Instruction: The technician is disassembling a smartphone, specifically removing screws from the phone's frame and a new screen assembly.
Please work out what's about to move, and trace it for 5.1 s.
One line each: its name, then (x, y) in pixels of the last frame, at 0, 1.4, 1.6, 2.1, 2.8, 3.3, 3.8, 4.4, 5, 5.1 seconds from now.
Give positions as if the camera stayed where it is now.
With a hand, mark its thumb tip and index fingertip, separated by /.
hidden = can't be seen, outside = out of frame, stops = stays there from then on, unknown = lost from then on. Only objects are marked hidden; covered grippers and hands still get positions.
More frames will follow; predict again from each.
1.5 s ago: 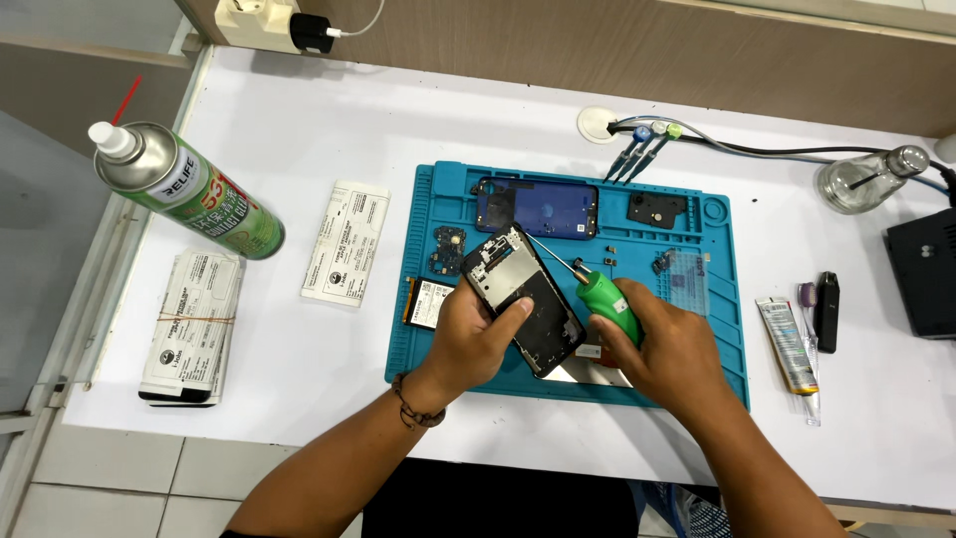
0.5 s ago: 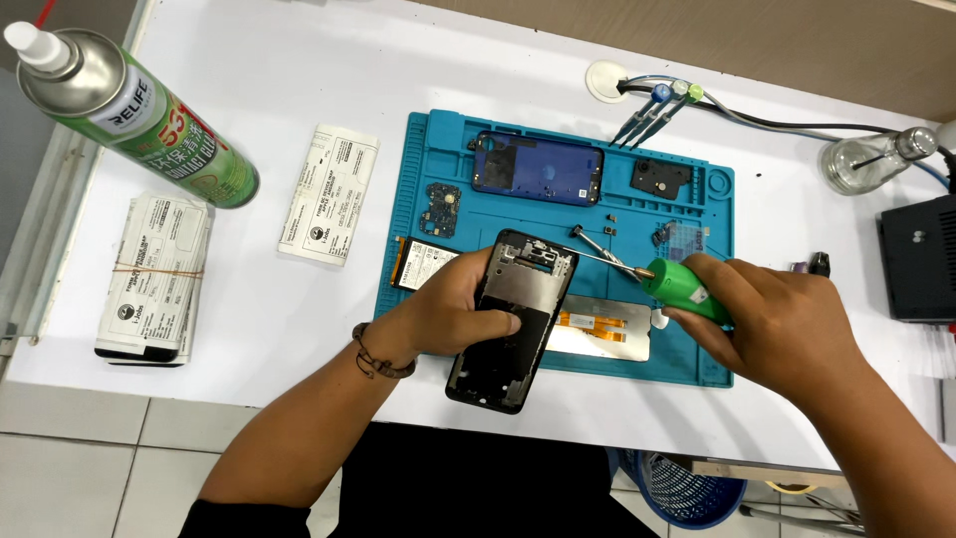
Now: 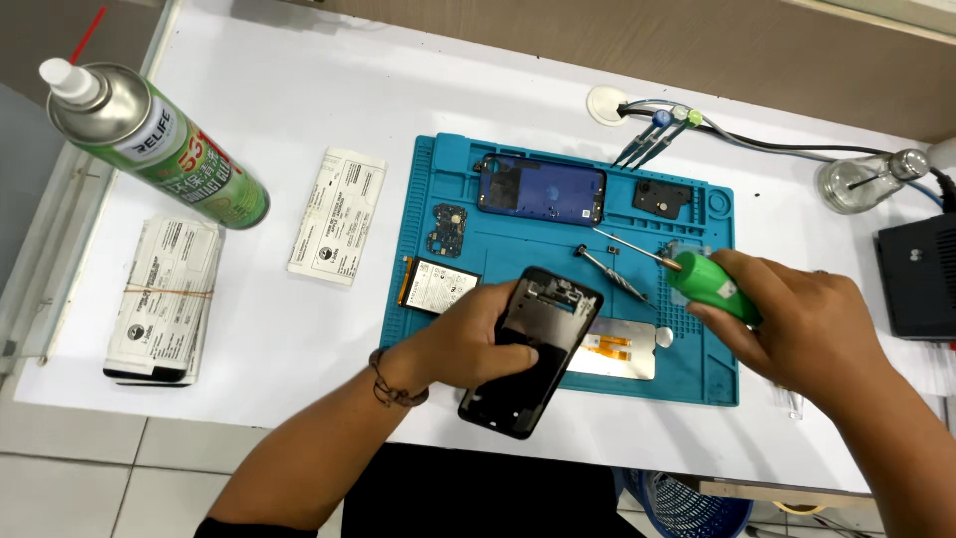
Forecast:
black phone midframe: (530, 351) (523, 353) (524, 373) (525, 367) (489, 243) (485, 243) (493, 251) (495, 253) stops
green electric rotary tool: (711, 287) (679, 304) (683, 297) (617, 281) (595, 292) (636, 315) (629, 305) (631, 305) (623, 297) (623, 297)
left hand: (534, 354)/(557, 319) (532, 355)/(553, 329) (530, 378)/(564, 352) (530, 361)/(562, 342) (503, 251)/(502, 220) (504, 257)/(503, 225) (508, 264)/(511, 242) stops
right hand: (699, 313)/(722, 261) (673, 329)/(683, 276) (678, 320)/(692, 271) (588, 319)/(593, 269) (577, 313)/(588, 280) (622, 335)/(634, 292) (619, 327)/(632, 287) (620, 329)/(632, 288) (615, 315)/(623, 279) (614, 317)/(622, 280)

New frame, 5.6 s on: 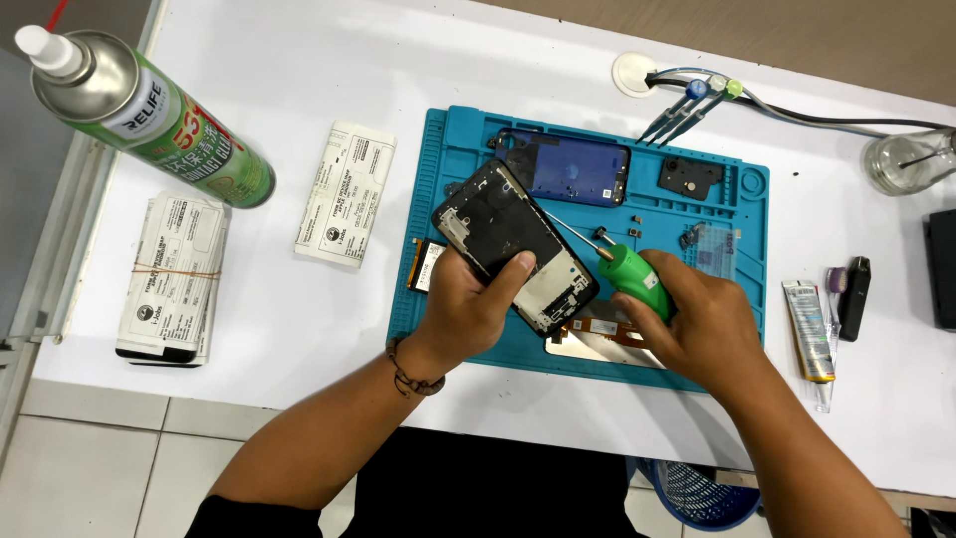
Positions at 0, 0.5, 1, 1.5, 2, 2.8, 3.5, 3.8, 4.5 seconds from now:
black phone midframe: (515, 248) (517, 258) (511, 248) (519, 251) (521, 256) (526, 256) (539, 299) (540, 312) (515, 280)
green electric rotary tool: (635, 281) (671, 259) (637, 291) (629, 278) (622, 277) (618, 265) (715, 270) (721, 268) (667, 416)
left hand: (526, 254)/(528, 249) (532, 270)/(536, 246) (523, 254)/(526, 254) (528, 260)/(533, 239) (530, 262)/(532, 251) (532, 259)/(532, 259) (546, 305)/(560, 276) (546, 319)/(555, 296) (522, 287)/(482, 277)
right hand: (627, 299)/(636, 262) (655, 277)/(666, 248) (628, 314)/(634, 278) (621, 299)/(627, 264) (614, 296)/(621, 261) (609, 286)/(618, 253) (701, 298)/(726, 242) (707, 295)/(734, 240) (694, 423)/(637, 386)

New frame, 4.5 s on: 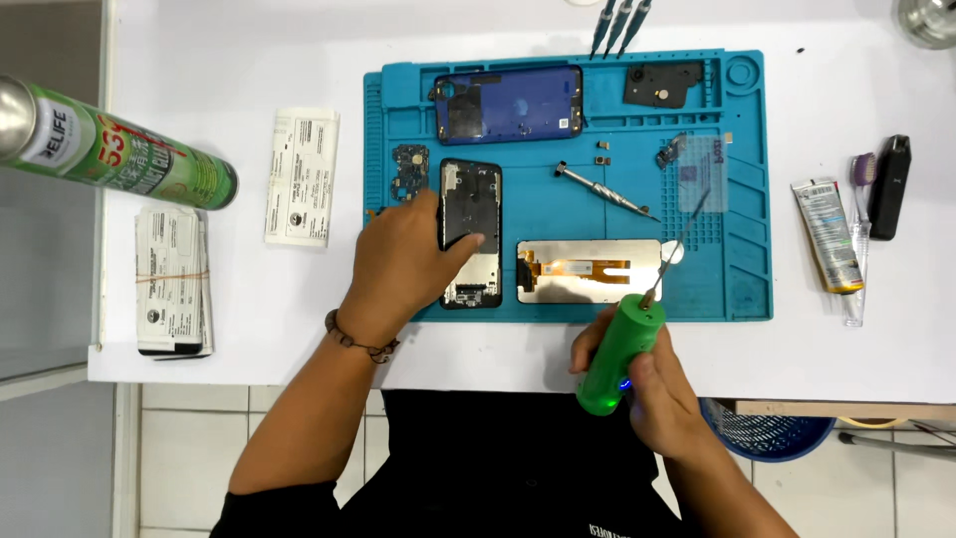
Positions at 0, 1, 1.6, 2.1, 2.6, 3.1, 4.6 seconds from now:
green electric rotary tool: (621, 351) (529, 440) (544, 453) (583, 454) (687, 406) (699, 415) (617, 427)
phone screen with orange flex cable: (589, 272) (589, 272) (589, 272) (589, 272) (589, 272) (602, 270) (521, 267)
left hand: (478, 238)/(435, 236) (550, 352)/(538, 385) (570, 362)/(561, 391) (594, 366)/(582, 398) (710, 344)/(689, 341) (573, 307)/(583, 250) (534, 316)/(514, 265)
right hand: (644, 355)/(596, 324) (556, 320)/(551, 317) (580, 302)/(582, 305) (819, 449)/(807, 475) (695, 419)/(667, 373) (707, 421)/(679, 380) (616, 438)/(610, 394)

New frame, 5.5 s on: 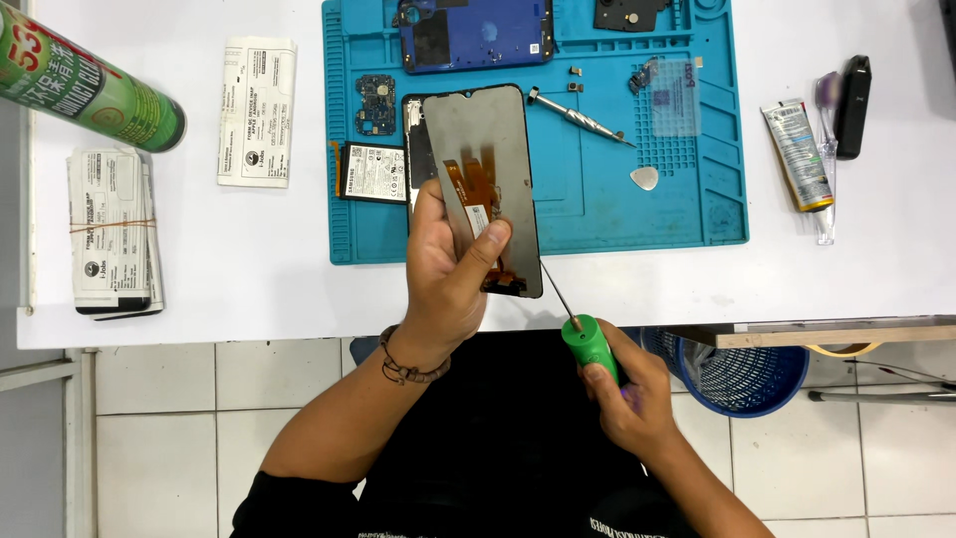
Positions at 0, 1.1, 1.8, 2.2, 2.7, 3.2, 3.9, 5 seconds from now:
green electric rotary tool: (592, 351) (600, 324) (622, 310) (672, 267) (635, 312) (615, 345) (598, 326) (576, 295)
phone screen with orange flex cable: (482, 190) (514, 224) (528, 247) (566, 309) (534, 230) (458, 196) (465, 215) (472, 239)
left hand: (497, 223)/(475, 177) (525, 253)/(502, 216) (525, 281)/(511, 241) (560, 344)/(565, 298) (531, 232)/(515, 191) (463, 193)/(442, 144) (466, 213)/(438, 154) (466, 236)/(451, 180)
right hand: (590, 361)/(581, 321) (599, 331)/(585, 290) (622, 319)/(611, 274) (638, 285)/(657, 233) (601, 320)/(624, 283) (608, 359)/(594, 316) (593, 340)/(583, 296) (571, 304)/(562, 262)

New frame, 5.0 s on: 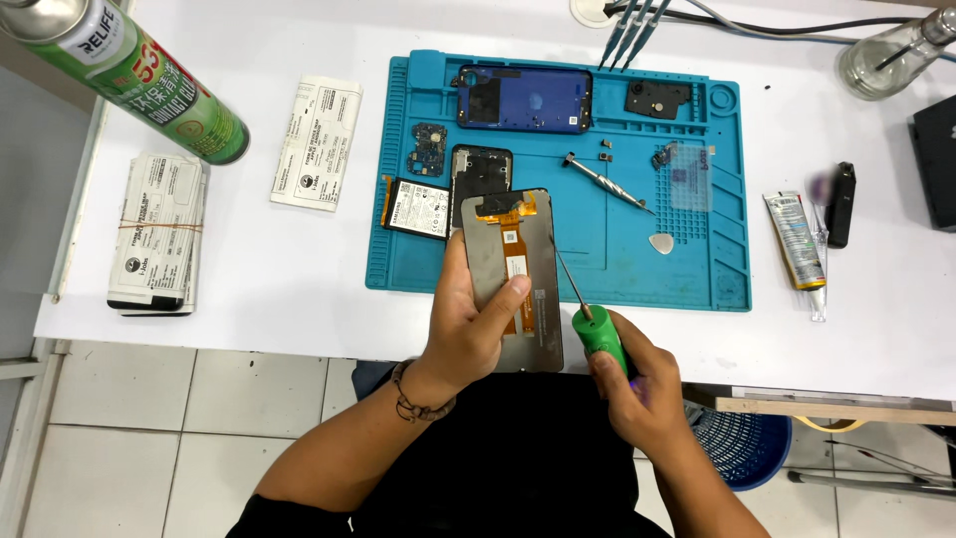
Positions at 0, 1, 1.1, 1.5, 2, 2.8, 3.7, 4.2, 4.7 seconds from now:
green electric rotary tool: (602, 342) (616, 318) (616, 318) (617, 317) (625, 324) (651, 304) (668, 294) (662, 292) (656, 289)
phone screen with orange flex cable: (512, 279) (516, 287) (517, 287) (515, 288) (520, 276) (513, 262) (485, 284) (486, 291) (488, 296)
left hand: (520, 276)/(507, 224) (528, 287)/(519, 234) (525, 289)/(519, 237) (519, 281)/(521, 230) (525, 273)/(523, 219) (519, 263)/(520, 211) (484, 295)/(516, 249) (486, 300)/(518, 258) (489, 305)/(523, 257)
right hand: (599, 350)/(590, 311) (613, 325)/(609, 289) (613, 328)/(610, 290) (614, 326)/(610, 293) (621, 334)/(613, 292) (650, 317)/(634, 283) (667, 313)/(642, 268) (659, 315)/(639, 267) (651, 309)/(634, 264)

